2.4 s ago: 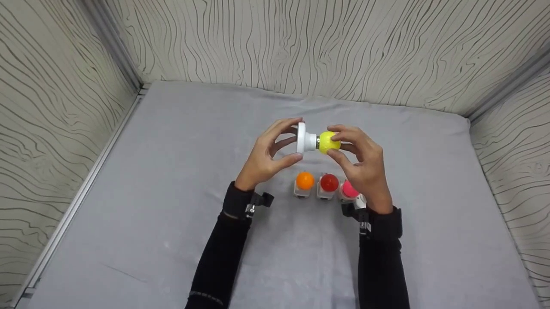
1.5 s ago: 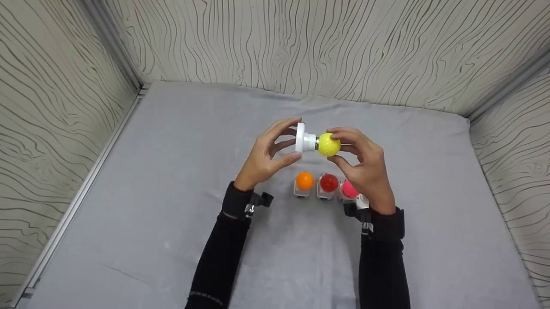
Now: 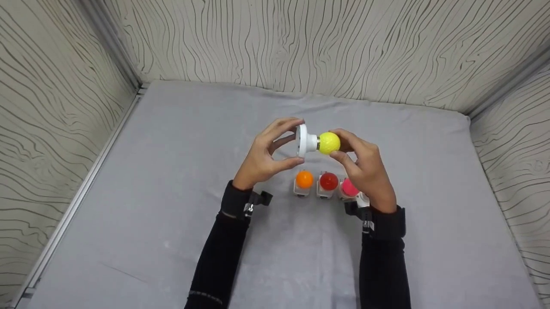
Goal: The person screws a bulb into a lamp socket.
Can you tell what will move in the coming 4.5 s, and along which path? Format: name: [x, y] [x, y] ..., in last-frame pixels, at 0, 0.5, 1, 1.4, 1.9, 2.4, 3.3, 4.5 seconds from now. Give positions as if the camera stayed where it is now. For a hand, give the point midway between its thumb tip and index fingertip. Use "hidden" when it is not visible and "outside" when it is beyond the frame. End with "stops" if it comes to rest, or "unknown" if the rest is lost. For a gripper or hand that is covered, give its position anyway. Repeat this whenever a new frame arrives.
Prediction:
yellow bulb: [328, 142] [330, 141] [328, 143] [326, 144] [324, 143] [317, 145] [288, 165] [279, 175]
round white lamp socket: [306, 141] [305, 140] [304, 140] [302, 140] [300, 141] [293, 147] [279, 175] [275, 183]
left hand: [310, 148] [310, 145] [309, 146] [307, 147] [304, 148] [300, 153] [281, 181] [280, 185]
right hand: [335, 150] [335, 151] [334, 152] [332, 152] [331, 152] [325, 154] [293, 174] [283, 182]

